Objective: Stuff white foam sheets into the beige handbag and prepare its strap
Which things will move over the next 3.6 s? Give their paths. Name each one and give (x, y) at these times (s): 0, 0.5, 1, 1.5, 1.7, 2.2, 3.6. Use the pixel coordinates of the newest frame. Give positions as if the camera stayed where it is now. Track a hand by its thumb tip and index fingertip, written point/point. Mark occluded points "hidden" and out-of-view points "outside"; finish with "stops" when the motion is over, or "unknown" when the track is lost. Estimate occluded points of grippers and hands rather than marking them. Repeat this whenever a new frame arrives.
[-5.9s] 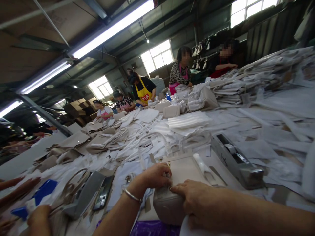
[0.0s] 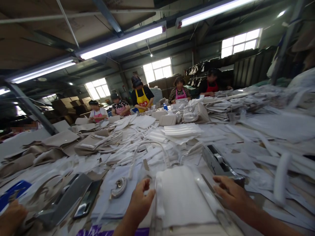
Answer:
white foam sheet: (183, 197) (185, 188) (190, 193) stops
beige bag strap: (190, 152) (190, 152) (187, 145) (172, 142) (171, 153) (167, 156) (175, 160)
right hand: (212, 185)/(209, 180) (196, 199)/(188, 190) (187, 135)/(185, 138) (175, 160)/(176, 160) (177, 173)/(178, 171) (177, 133)/(171, 132) (182, 196)/(178, 198)

